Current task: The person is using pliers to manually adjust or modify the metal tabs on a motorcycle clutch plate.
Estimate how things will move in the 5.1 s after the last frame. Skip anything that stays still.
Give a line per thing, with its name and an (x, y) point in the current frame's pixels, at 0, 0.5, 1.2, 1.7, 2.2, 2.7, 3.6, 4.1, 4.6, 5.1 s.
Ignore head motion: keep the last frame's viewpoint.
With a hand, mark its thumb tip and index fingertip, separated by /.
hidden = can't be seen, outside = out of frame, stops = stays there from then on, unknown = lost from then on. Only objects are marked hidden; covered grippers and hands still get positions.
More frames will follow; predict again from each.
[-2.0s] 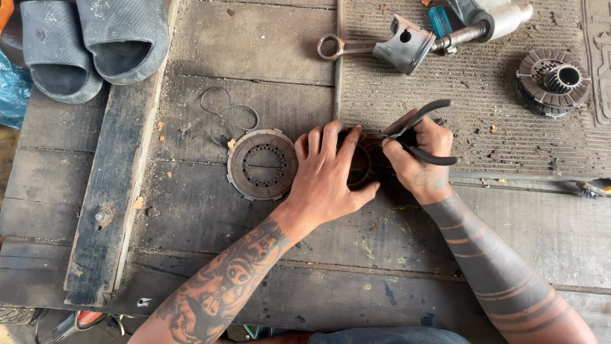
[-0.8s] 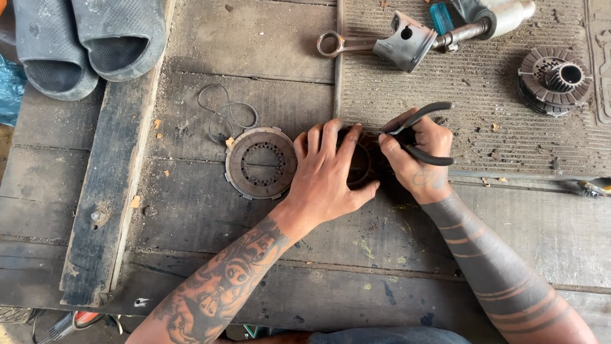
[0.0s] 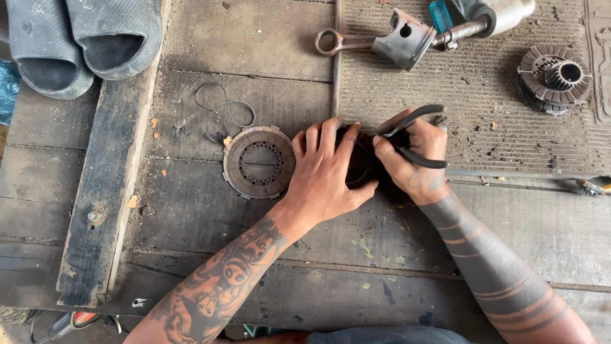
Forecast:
black-handled pliers: (401, 137) (416, 130) (416, 133) (409, 132) (409, 133) (405, 134) (405, 137) (416, 130) stops
left hand: (373, 187)/(356, 130) (380, 185)/(356, 130) (368, 196)/(358, 128) (375, 193)/(357, 129) (376, 193)/(357, 130) (377, 193)/(358, 130) (380, 192)/(357, 130) (382, 192)/(353, 133) stops
right hand: (378, 137)/(378, 129) (392, 133)/(392, 126) (391, 135)/(390, 126) (390, 136)/(387, 127) (389, 137)/(386, 127) (388, 137)/(385, 127) (387, 142)/(382, 135) (397, 137)/(392, 131) stops

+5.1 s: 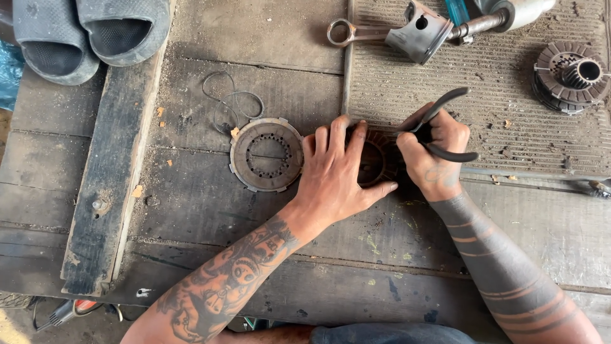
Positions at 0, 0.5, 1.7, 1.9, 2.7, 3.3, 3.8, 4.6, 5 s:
black-handled pliers: (426, 128) (422, 128) (412, 126) (412, 127) (409, 122) (405, 126) (414, 123) (401, 135) (409, 125)
left hand: (393, 191)/(361, 129) (392, 191)/(361, 129) (388, 187)/(365, 131) (390, 185)/(369, 126) (353, 146)/(369, 114) (353, 145)/(365, 130) (360, 151)/(365, 131) (358, 153)/(354, 137) (362, 151)/(351, 135)
right hand: (406, 135)/(402, 129) (402, 135)/(400, 129) (399, 138)/(407, 133) (403, 139)/(409, 138) (394, 132)/(392, 127) (394, 133)/(400, 129) (398, 133)/(396, 130) (381, 140)/(393, 139) (395, 130)/(399, 136)

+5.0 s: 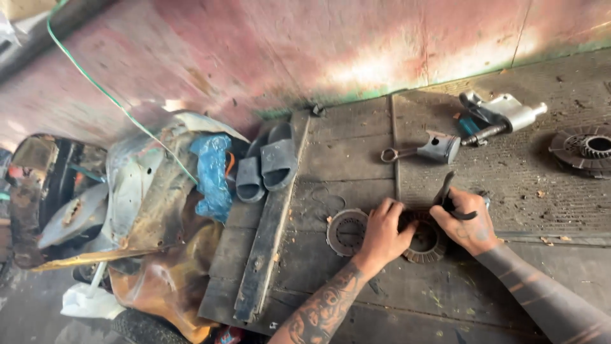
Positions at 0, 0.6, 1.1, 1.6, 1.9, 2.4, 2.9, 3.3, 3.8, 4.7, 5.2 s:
black-handled pliers: (449, 203) (444, 208) (461, 201) (471, 204) (489, 195) (459, 199) (451, 201) stops
brown clutch friction plate ring: (422, 238) (416, 239) (424, 228) (422, 229) (416, 213) (407, 231) (411, 236) stops
left hand: (416, 224)/(406, 214) (419, 228)/(407, 216) (410, 224)/(407, 209) (442, 261)/(426, 205) (416, 222)/(421, 211) (403, 212)/(402, 209) (411, 221)/(405, 213) stops
right hand: (438, 207)/(443, 211) (428, 214)/(448, 216) (442, 203)/(443, 201) (456, 198)/(451, 195) (478, 187)/(470, 186) (435, 196)/(444, 193) (430, 203)/(435, 200) stops

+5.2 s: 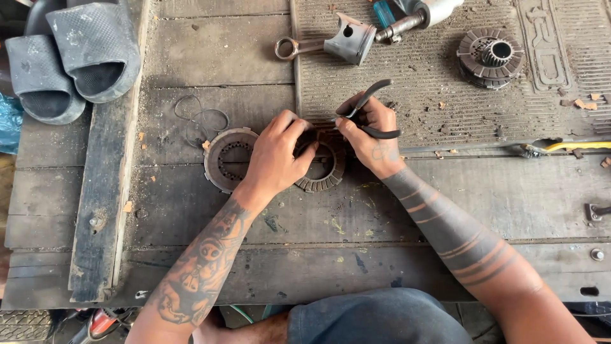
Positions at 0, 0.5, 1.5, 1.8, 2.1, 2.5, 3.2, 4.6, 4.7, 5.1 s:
black-handled pliers: (361, 114) (365, 112) (354, 117) (355, 113) (358, 112) (353, 114) (350, 118) (348, 120) stops
right hand: (339, 117)/(340, 111) (343, 114)/(344, 108) (337, 125)/(335, 117) (341, 121)/(339, 114) (338, 118)/(339, 110) (337, 119)/(338, 112) (331, 122)/(334, 114) stops

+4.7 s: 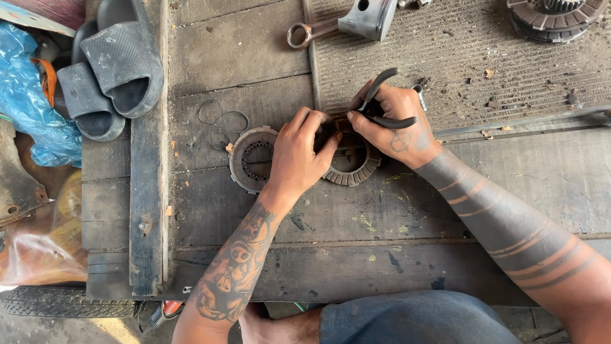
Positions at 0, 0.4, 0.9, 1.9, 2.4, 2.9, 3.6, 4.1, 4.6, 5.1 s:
black-handled pliers: (370, 106) (369, 108) (370, 108) (377, 97) (375, 96) (382, 94) (378, 83) (368, 99) (362, 99) (361, 97)
right hand: (351, 112)/(354, 103) (351, 115)/(353, 106) (351, 112)/(355, 103) (358, 109)/(357, 94) (350, 104)/(352, 90) (356, 98)/(357, 79) (350, 102)/(352, 93) (346, 118)/(348, 107) stops

